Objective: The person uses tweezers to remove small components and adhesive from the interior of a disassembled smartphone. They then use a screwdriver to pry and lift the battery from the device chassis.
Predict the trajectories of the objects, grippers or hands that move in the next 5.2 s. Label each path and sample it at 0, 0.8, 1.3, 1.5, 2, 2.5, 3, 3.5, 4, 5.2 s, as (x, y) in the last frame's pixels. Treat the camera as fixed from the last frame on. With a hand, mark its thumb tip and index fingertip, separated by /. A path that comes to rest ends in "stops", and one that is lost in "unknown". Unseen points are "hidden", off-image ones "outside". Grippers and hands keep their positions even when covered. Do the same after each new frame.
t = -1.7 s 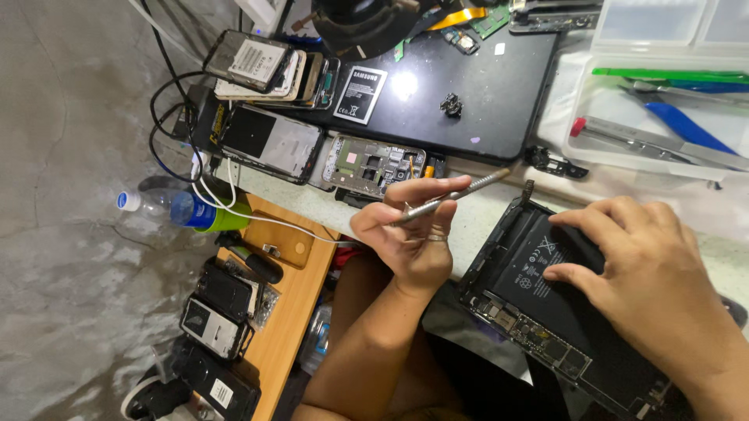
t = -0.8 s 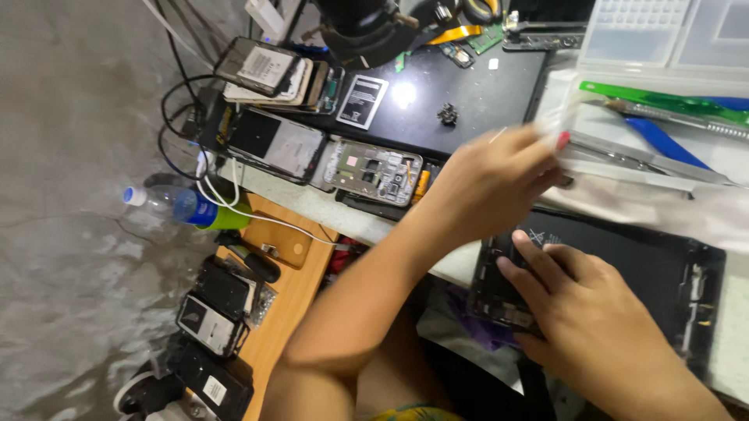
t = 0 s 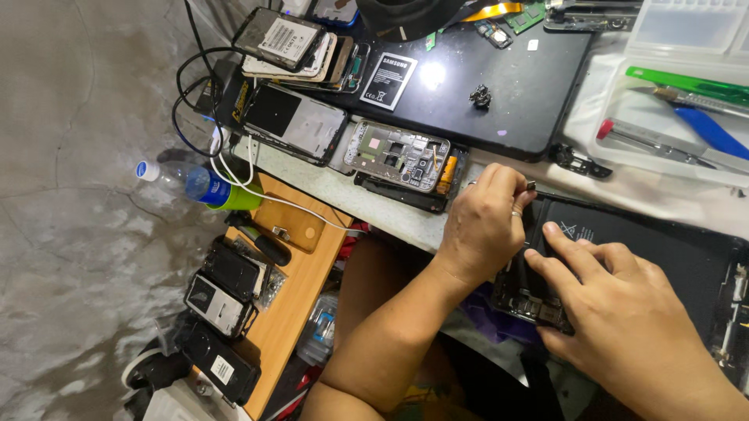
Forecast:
opened tablet chassis with black battery: (626, 287) (618, 285) (619, 283) (614, 280) (613, 283) (611, 274) (609, 275) (622, 281) (630, 279) (627, 285)
left hand: (527, 191)/(520, 188) (525, 193)/(523, 185) (514, 194)/(516, 189) (515, 205)/(511, 206) (521, 213)/(512, 209) (511, 193)/(509, 187) (509, 190)/(503, 190) (526, 199)/(518, 159) (533, 191)/(527, 178) (527, 201)/(526, 200)
right hand: (547, 337)/(533, 253) (532, 325)/(526, 249) (534, 331)/(526, 255) (534, 337)/(529, 255) (528, 342)/(527, 261) (530, 350)/(524, 265) (521, 336)/(522, 265) (529, 337)/(523, 254) (517, 320)/(541, 227) (511, 320)/(538, 231)

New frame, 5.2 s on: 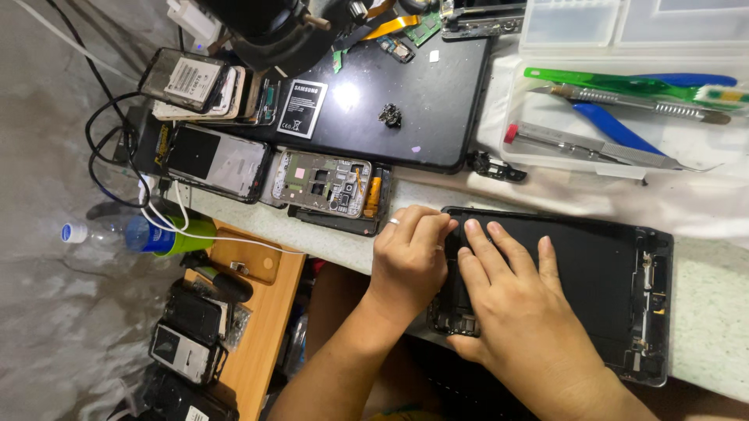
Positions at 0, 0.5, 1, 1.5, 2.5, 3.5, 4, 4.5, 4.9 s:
opened tablet chassis with black battery: (552, 295) (548, 296) (552, 297) (564, 297) (557, 297) (550, 287) (544, 286) (544, 288) (520, 270)
left hand: (448, 220)/(444, 220) (437, 241)/(430, 211) (445, 240)/(436, 229) (436, 241)/(429, 240) (438, 237)/(431, 234) (444, 229)/(439, 224) (446, 228)/(442, 225) (448, 228)/(444, 217) (453, 204)/(453, 201)
right hand: (454, 342)/(464, 248) (590, 267)/(608, 255) (673, 285)/(700, 237) (685, 253)/(674, 241) (678, 254)/(659, 237) (672, 255)/(670, 253) (669, 254)/(667, 248) (674, 259)/(669, 254) (680, 251)/(643, 265)

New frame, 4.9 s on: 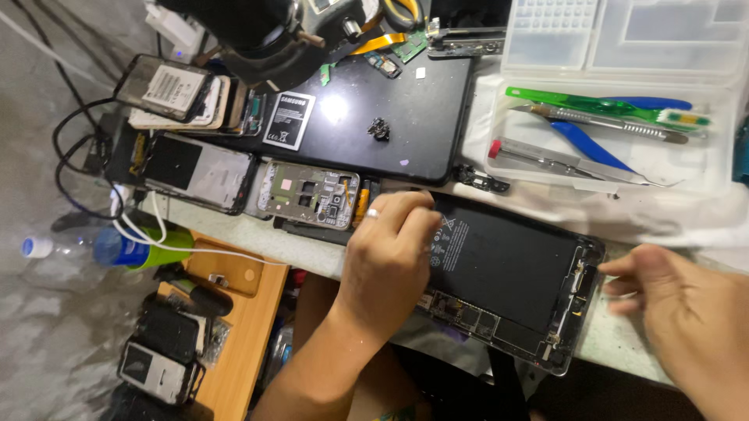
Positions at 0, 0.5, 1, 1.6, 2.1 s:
silver precision screwdriver with red cap: (549, 164) (549, 164) (547, 166) (540, 223) (532, 280)
left hand: (433, 219)/(433, 216) (522, 145)/(530, 137) (509, 145)/(500, 151) (497, 134)/(497, 125) (507, 313)/(534, 285)
right hand: (639, 259)/(609, 272) (649, 252)/(649, 250) (581, 297)/(596, 242) (579, 286)/(592, 238) (572, 286)/(588, 243)

